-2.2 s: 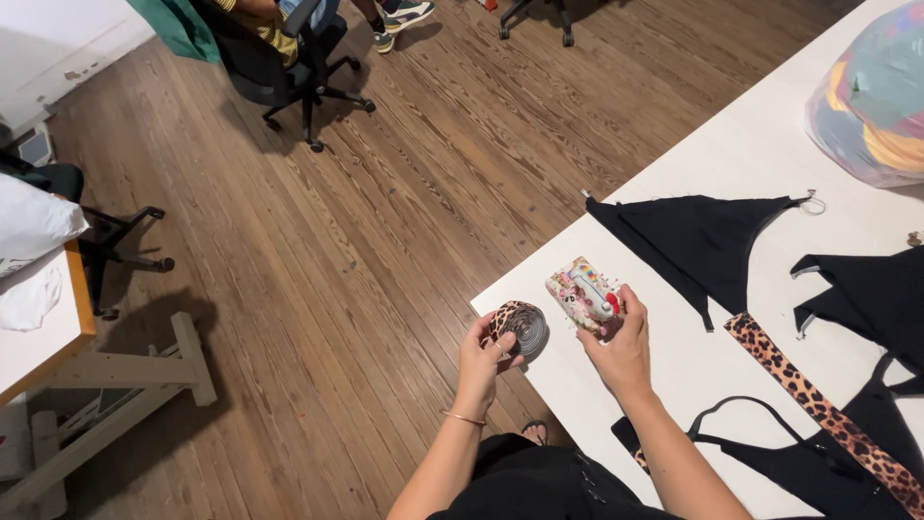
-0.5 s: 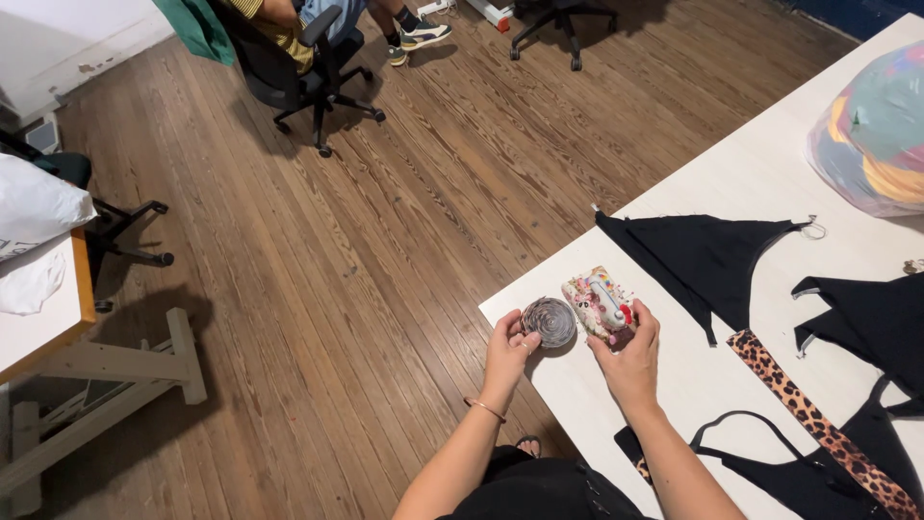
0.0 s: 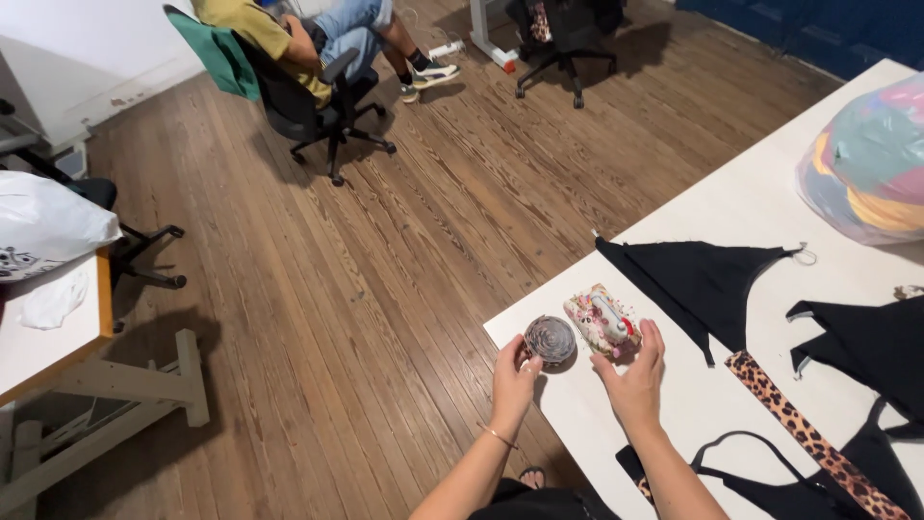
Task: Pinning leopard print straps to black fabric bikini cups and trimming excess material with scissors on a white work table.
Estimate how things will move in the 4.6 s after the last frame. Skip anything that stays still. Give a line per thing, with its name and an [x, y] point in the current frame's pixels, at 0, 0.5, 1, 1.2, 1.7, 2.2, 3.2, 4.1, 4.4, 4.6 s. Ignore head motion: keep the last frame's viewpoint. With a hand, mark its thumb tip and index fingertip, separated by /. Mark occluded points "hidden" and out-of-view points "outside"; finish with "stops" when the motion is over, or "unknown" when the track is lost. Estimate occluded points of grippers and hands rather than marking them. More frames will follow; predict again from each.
leopard print strap: [845, 474] [845, 474] [845, 474] [845, 474] [809, 500] [842, 519] [743, 451] [721, 345] [719, 344] [712, 343]
left hand: [537, 360]/[520, 335] [604, 416]/[593, 381] outside [789, 501]/[802, 475] [804, 470]/[835, 450] [837, 472]/[848, 460] [575, 455]/[568, 439] [580, 394]/[591, 366] [591, 391]/[600, 367] [661, 407]/[668, 392]
right hand: [596, 359]/[645, 320] [656, 459]/[658, 434] outside outside outside outside outside [890, 334]/[918, 305] outside outside

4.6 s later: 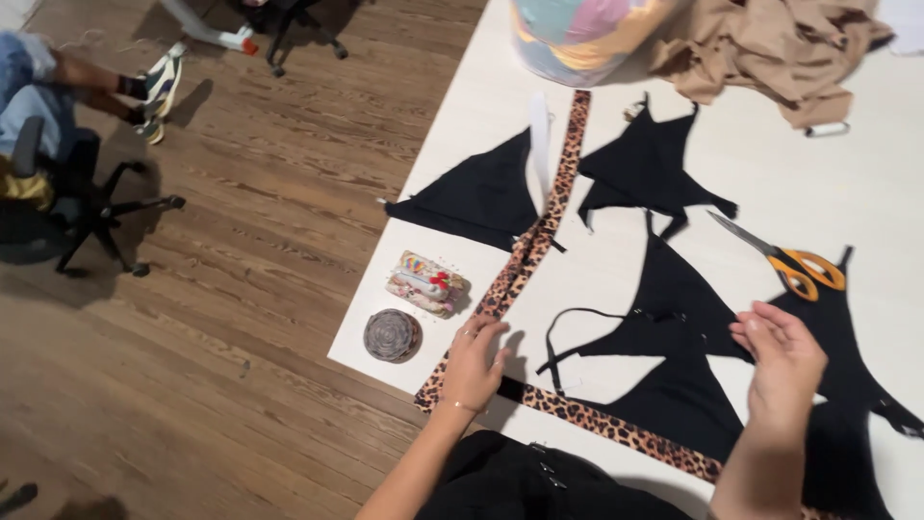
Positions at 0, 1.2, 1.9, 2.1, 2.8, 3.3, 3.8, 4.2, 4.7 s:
leopard print strap: [531, 248] [541, 267] [544, 257] [544, 259] [543, 256] [538, 264] [524, 253] stops
orange-handled scissors: [778, 257] [778, 257] [778, 257] [778, 257] [778, 257] [778, 257] [848, 267] outside outside
left hand: [506, 346]/[507, 327] [523, 246]/[526, 236] [581, 150]/[577, 112] [580, 147]/[585, 119] [565, 128]/[564, 126] [570, 213]/[558, 201] [542, 338]/[533, 312] [613, 396]/[585, 351] [615, 415]/[573, 372]
right hand: [749, 319]/[756, 305] [527, 327]/[526, 312] [533, 327]/[523, 301] [533, 326]/[525, 298] [533, 333]/[531, 300] [723, 268]/[751, 235] [857, 292]/[847, 254] outside [853, 493]/[876, 455]

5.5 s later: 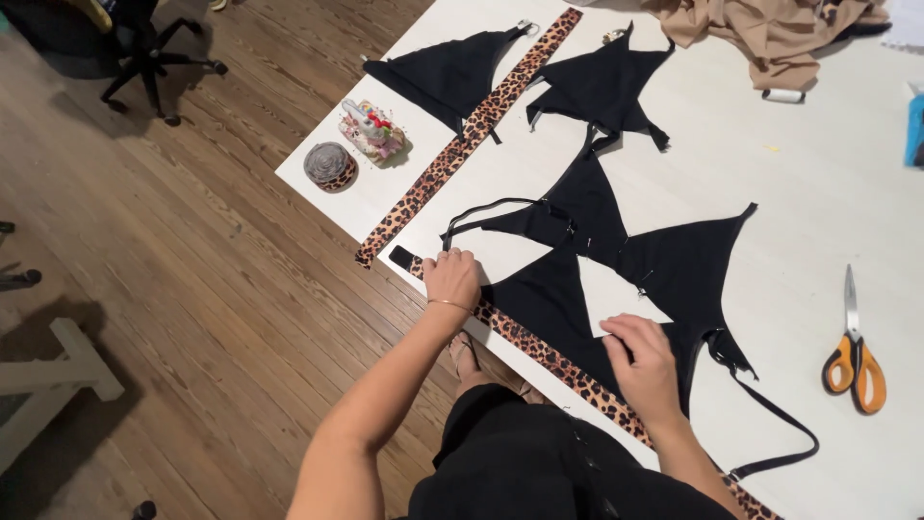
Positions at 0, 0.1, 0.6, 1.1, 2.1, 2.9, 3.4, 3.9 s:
pinned black two-cup bikini top: [624, 254] [624, 254] [624, 254] [624, 254] [651, 186] outside [915, 239] [915, 239]
left hand: [462, 270]/[466, 273] [471, 266]/[470, 267] [392, 201]/[399, 196] [483, 197]/[493, 185] [560, 135]/[551, 121] [891, 104]/[914, 101] [691, 255]/[715, 220] [474, 237]/[477, 219]
right hand: [607, 338]/[602, 325] [605, 339]/[599, 327] [616, 341]/[607, 333] [696, 290]/[698, 276] [786, 248]/[795, 244] outside [867, 386]/[881, 352] [618, 298]/[609, 263]

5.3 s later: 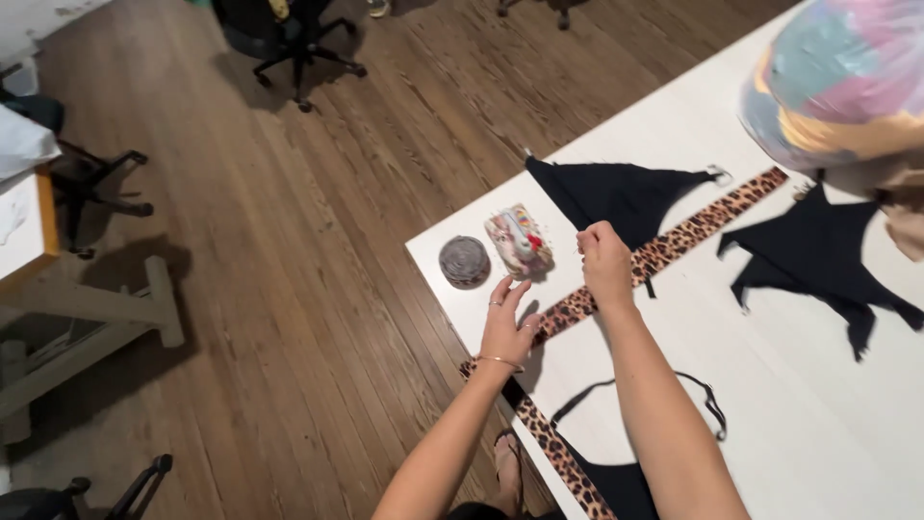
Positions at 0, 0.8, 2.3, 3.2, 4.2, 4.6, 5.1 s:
black triangular bikini cup: [816, 253] [816, 253] [743, 322] [744, 332] [861, 478] [852, 475] [858, 480]
left hand: [538, 316]/[529, 279] [530, 311]/[527, 270] [728, 306]/[715, 274] [707, 296]/[695, 283] [738, 437]/[741, 427] [725, 425]/[739, 421] [732, 424]/[740, 422]
right hand: [584, 228]/[585, 238] [567, 240]/[563, 230] [746, 442]/[758, 415] [809, 442]/[845, 419] outside/[845, 499] outside/[838, 501] outside/[838, 506]

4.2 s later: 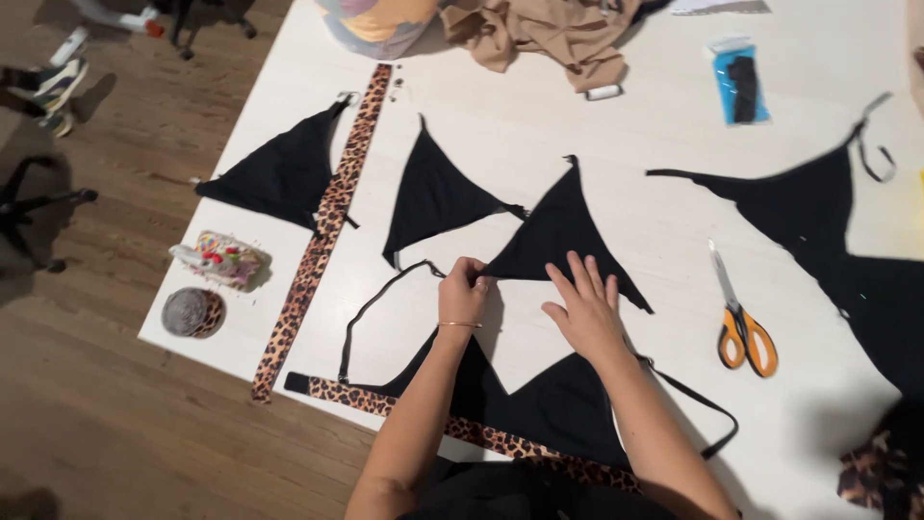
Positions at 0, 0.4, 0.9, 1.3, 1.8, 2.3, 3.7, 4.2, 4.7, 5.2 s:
black triangular bikini cup: [563, 243] [559, 245] [561, 246] [561, 247] [553, 246] [584, 249] [623, 246] stops
black triangular bikini cup: [437, 198] [437, 198] [437, 198] [437, 198] [437, 198] [437, 198] [451, 193] [470, 192] [480, 260] [463, 334]
left hand: [483, 278]/[481, 268] [475, 275]/[480, 265] [471, 272]/[473, 267] [473, 279]/[476, 277] [468, 286]/[476, 277] [484, 287]/[506, 272] [403, 245]/[393, 239] [375, 234]/[368, 226] [358, 264]/[358, 251] [406, 335]/[422, 309]
right hand: [545, 305]/[549, 266] [547, 306]/[548, 271] [550, 308]/[550, 274] [563, 293]/[561, 266] [572, 227]/[571, 227] [732, 224]/[758, 210] [520, 221]/[526, 194] [550, 188]/[546, 177] [530, 288]/[524, 283] [445, 318]/[444, 326]

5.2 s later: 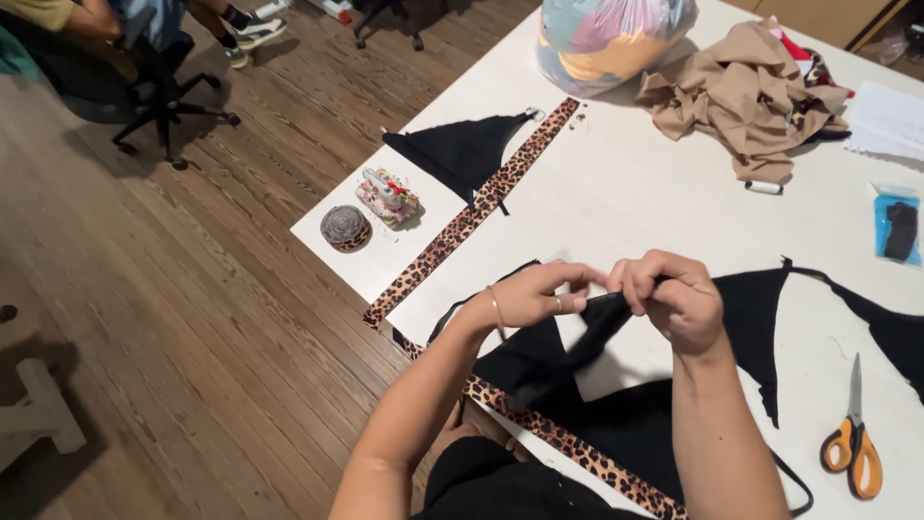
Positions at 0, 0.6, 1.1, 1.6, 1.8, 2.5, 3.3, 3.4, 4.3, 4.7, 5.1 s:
black triangular bikini cup: [577, 344] [515, 310] [420, 206] [366, 141] [390, 137] [464, 140] stops
black triangular bikini cup: [462, 150] [462, 150] [462, 150] [459, 153] [471, 117] [494, 268] [731, 301] [718, 291] [645, 256] [630, 250] [632, 232]
left hand: [584, 304]/[603, 289] [484, 282]/[481, 295] [382, 165]/[386, 149] [339, 104]/[338, 81] [369, 98]/[368, 72] [487, 258]/[487, 261] [634, 288]/[643, 291] [620, 273]/[625, 272] [562, 224]/[558, 224] [590, 241]/[612, 228] [612, 243]/[627, 220]
right hand: [648, 297]/[643, 303] [548, 216]/[541, 211] [500, 187]/[499, 182] [486, 157]/[497, 153] [507, 105]/[515, 102] [526, 266]/[526, 267] [827, 274]/[832, 267] [783, 245]/[794, 234] [687, 325]/[701, 331] [658, 329]/[684, 314] [696, 293]/[702, 288]

